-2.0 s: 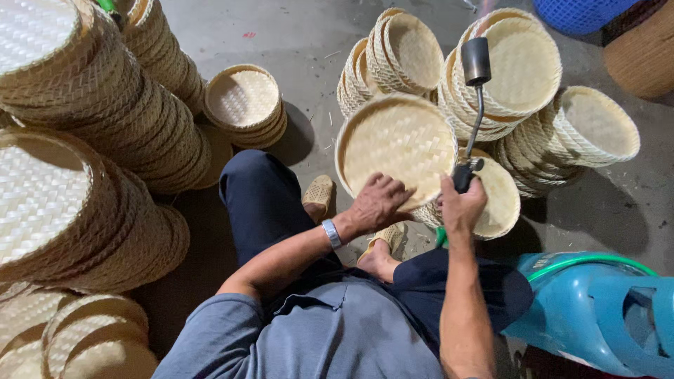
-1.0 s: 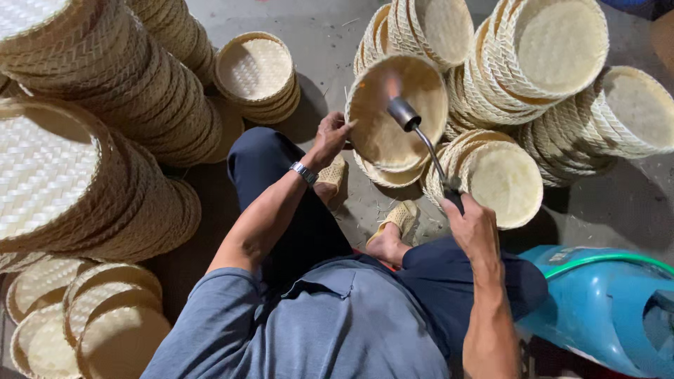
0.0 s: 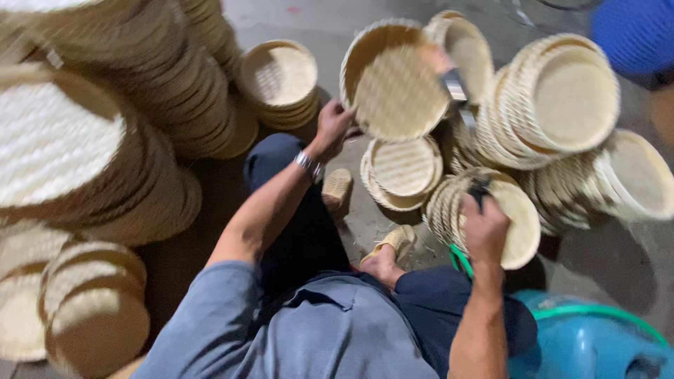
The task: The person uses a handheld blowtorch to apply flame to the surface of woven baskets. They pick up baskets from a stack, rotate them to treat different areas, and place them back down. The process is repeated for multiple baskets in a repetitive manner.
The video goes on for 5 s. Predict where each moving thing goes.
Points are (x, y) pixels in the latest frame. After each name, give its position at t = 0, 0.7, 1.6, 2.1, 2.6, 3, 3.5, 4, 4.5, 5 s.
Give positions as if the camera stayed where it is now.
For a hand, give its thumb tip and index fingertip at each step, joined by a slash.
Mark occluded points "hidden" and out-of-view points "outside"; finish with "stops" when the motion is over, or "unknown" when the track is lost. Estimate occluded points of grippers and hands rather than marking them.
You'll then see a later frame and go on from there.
gas blowtorch: (470, 147) (464, 167) (433, 191) (407, 194) (405, 216) (416, 226) (434, 227) (448, 210) (445, 185) (419, 175)
round woven bamboo basket: (396, 81) (265, 74) (282, 80) stops
left hand: (354, 105)/(353, 109) (262, 95)/(262, 98) (389, 121)/(389, 104) (400, 111)/(397, 106) (396, 110)/(389, 117) (393, 113)/(385, 122) (382, 112)/(374, 122) (382, 107)/(374, 111) (384, 104)/(381, 91) (387, 104)/(384, 90)
right hand: (464, 195)/(469, 205) (454, 213)/(455, 225) (431, 206)/(435, 222) (409, 219)/(417, 224) (411, 243)/(422, 246) (421, 250)/(430, 254) (440, 248)/(450, 262) (450, 230)/(455, 246) (442, 203)/(445, 221) (420, 198)/(425, 211)

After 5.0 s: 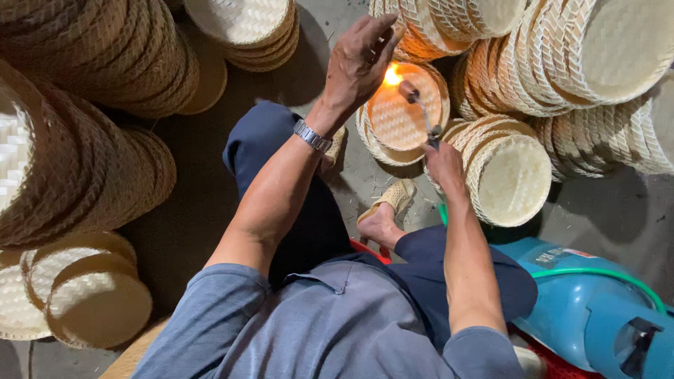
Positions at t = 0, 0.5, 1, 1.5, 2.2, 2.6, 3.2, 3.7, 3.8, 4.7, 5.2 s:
gas blowtorch: (425, 118) (415, 126) (519, 152) (522, 164) (531, 149) (549, 145) (511, 126) (561, 134) (535, 148) (495, 154) (532, 158)
round woven bamboo basket: (406, 107) (406, 107) (412, 108) (404, 118) (433, 49) (458, 7) outside outside outside outside outside
left hand: (397, 38)/(394, 16) (408, 68)/(410, 48) (384, 151)/(396, 139) (391, 151)/(392, 149) (396, 4)/(403, 3) outside outside outside outside outside outside
right hand: (426, 146)/(430, 160) (417, 153)/(422, 162) (498, 206)/(489, 214) (500, 218)/(489, 221) (504, 202)/(492, 207) (515, 207)/(499, 210) (494, 192)/(483, 201) (531, 194)/(517, 207) (512, 203)/(501, 213) (478, 211)/(469, 223) (512, 215)/(499, 224)

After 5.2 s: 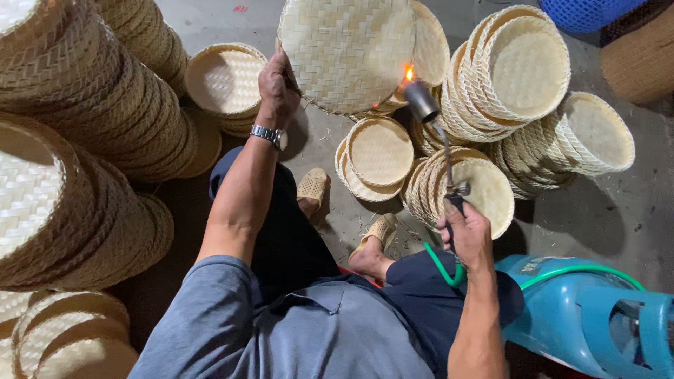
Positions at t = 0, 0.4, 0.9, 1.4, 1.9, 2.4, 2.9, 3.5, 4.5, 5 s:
gas blowtorch: (448, 158) (450, 163) (428, 141) (509, 124) (455, 147) (444, 152) (417, 162) (435, 158) (464, 150) (464, 154)
round woven bamboo basket: (347, 51) (356, 62) (367, 93) (410, 114) (403, 183) (386, 123) (335, 39) (331, 36) (350, 64) (354, 75)
left hand: (280, 51)/(284, 63) (290, 48)/(302, 49) (318, 65)/(328, 63) (336, 114)/(355, 104) (384, 139)/(394, 108) (346, 105)/(356, 109) (274, 66)/(288, 60) (261, 49)/(278, 39) (287, 32)/(301, 35) (307, 40)/(317, 46)
right hand: (446, 206)/(441, 217) (458, 207)/(452, 215) (438, 189)/(435, 201) (461, 163)/(465, 165) (444, 205)/(452, 202) (449, 203)/(450, 208) (421, 211)/(425, 209) (436, 204)/(440, 210) (465, 197)/(462, 210) (464, 201)/(460, 214)

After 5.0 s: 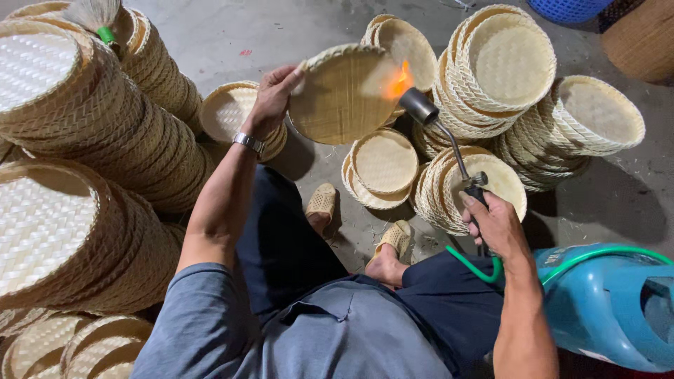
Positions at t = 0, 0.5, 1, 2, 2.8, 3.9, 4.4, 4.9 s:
gas blowtorch: (457, 153) (456, 155) (451, 135) (467, 135) (399, 180) (421, 161) (439, 134) (420, 127)
round woven bamboo basket: (344, 95) (337, 94) (367, 100) (406, 196) (345, 96) (335, 89) (351, 106) (351, 98)
left hand: (299, 71)/(308, 75) (339, 121)/(337, 117) (360, 166)/(363, 160) (364, 156)/(360, 145) (317, 130)/(317, 127) (306, 128)/(306, 124) (317, 132)/(320, 128) (315, 127)/(321, 129)
right hand: (464, 198)/(463, 211) (465, 200)/(466, 215) (453, 178)/(455, 189) (456, 189)/(470, 185) (421, 215)/(429, 214) (433, 198)/(441, 199) (443, 174)/(449, 187) (435, 176)/(439, 179)

